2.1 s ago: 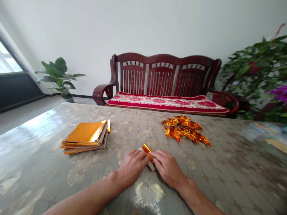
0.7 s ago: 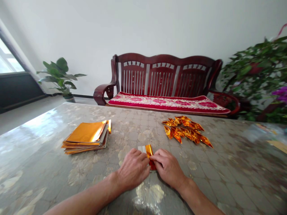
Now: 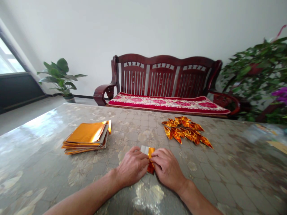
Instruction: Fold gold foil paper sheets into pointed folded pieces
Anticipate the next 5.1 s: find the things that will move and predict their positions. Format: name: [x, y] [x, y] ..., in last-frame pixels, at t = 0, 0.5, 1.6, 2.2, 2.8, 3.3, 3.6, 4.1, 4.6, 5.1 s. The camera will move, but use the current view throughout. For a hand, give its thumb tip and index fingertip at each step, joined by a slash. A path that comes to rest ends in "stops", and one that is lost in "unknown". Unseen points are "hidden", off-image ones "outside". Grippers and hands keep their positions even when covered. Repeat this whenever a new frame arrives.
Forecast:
left hand: [147, 163]/[147, 167] [149, 166]/[149, 167] [148, 166]/[149, 167] [146, 164]/[145, 163] [147, 161]/[146, 161] [141, 162]/[147, 156] [140, 163]/[145, 153] [141, 162]/[145, 156] [146, 165]/[143, 159] [145, 166]/[144, 165]
right hand: [154, 160]/[149, 161] [153, 162]/[148, 162] [156, 161]/[155, 166] [155, 160]/[155, 165] [155, 161]/[155, 165] [155, 161]/[155, 165] [155, 161]/[155, 165] [155, 161]/[155, 165] [155, 161]/[153, 163] [159, 162]/[156, 160]

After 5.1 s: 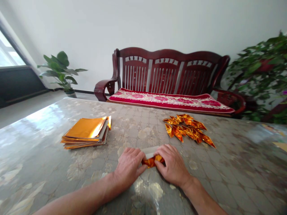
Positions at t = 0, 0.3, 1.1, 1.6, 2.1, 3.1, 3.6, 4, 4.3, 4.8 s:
left hand: [145, 163]/[143, 162] [145, 164]/[143, 166] [145, 162]/[142, 163] [144, 159]/[143, 160] [143, 160]/[144, 156] [143, 159]/[144, 156] [143, 158]/[146, 157] [142, 159]/[145, 157] [143, 159]/[148, 155] [145, 161]/[149, 159]
right hand: [159, 159]/[156, 157] [162, 162]/[161, 163] [158, 158]/[158, 160] [158, 156]/[155, 156] unknown

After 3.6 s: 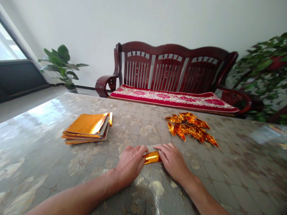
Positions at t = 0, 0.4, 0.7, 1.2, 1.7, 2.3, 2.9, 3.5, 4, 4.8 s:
left hand: [144, 156]/[147, 155] [143, 156]/[146, 154] [144, 157]/[150, 153] [146, 158]/[150, 157] [149, 165]/[150, 163] [150, 165]/[151, 163] [148, 167]/[150, 164] [146, 172]/[150, 166] [140, 170]/[146, 168] [136, 159]/[146, 157]
right hand: [160, 150]/[153, 148] [160, 151]/[154, 147] [159, 151]/[154, 147] [159, 152]/[155, 145] [162, 150]/[157, 143] [162, 151]/[159, 143] [161, 151]/[158, 150] [155, 155]/[156, 148] [164, 151]/[161, 145] [152, 159]/[149, 161]

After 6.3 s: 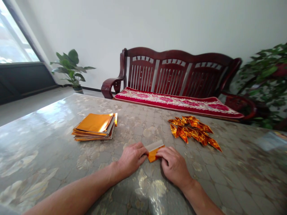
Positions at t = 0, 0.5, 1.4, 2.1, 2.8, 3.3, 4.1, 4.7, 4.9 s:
left hand: [146, 155]/[148, 155] [149, 159]/[149, 149] [149, 157]/[147, 158] [148, 155]/[147, 156] [147, 153]/[146, 155] [147, 151]/[145, 153] [147, 150]/[146, 150] [146, 149]/[146, 147] [146, 148]/[146, 147]
right hand: [164, 156]/[156, 156] [159, 156]/[158, 145] [160, 157]/[160, 158] [164, 157]/[164, 162] [165, 153]/[167, 157] stops

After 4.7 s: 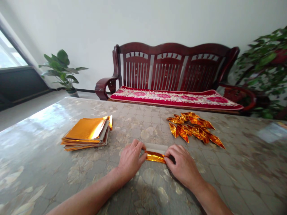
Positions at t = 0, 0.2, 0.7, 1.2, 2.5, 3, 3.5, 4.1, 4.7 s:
left hand: [144, 153]/[144, 151] [144, 152]/[144, 151] [146, 153]/[152, 152] [150, 161]/[154, 158] [147, 172]/[151, 159] [147, 169]/[151, 167] [143, 159]/[149, 157] [144, 156]/[149, 156] [147, 158]/[148, 156]
right hand: [167, 156]/[167, 158] [167, 156]/[167, 158] [167, 156]/[167, 153] [165, 154]/[167, 156] [164, 156]/[164, 153] [165, 154]/[162, 155] [154, 161]/[153, 158] [152, 162]/[150, 161] [156, 154]/[155, 158]

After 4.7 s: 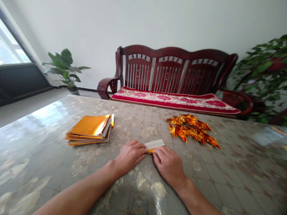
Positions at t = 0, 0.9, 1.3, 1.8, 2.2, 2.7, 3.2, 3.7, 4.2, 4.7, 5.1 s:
left hand: [147, 155]/[148, 154] [141, 151]/[149, 151] [140, 151]/[149, 152] [139, 152]/[148, 153] [138, 151]/[149, 153] [139, 151]/[150, 151] [140, 153]/[148, 151] [143, 156]/[150, 152] stops

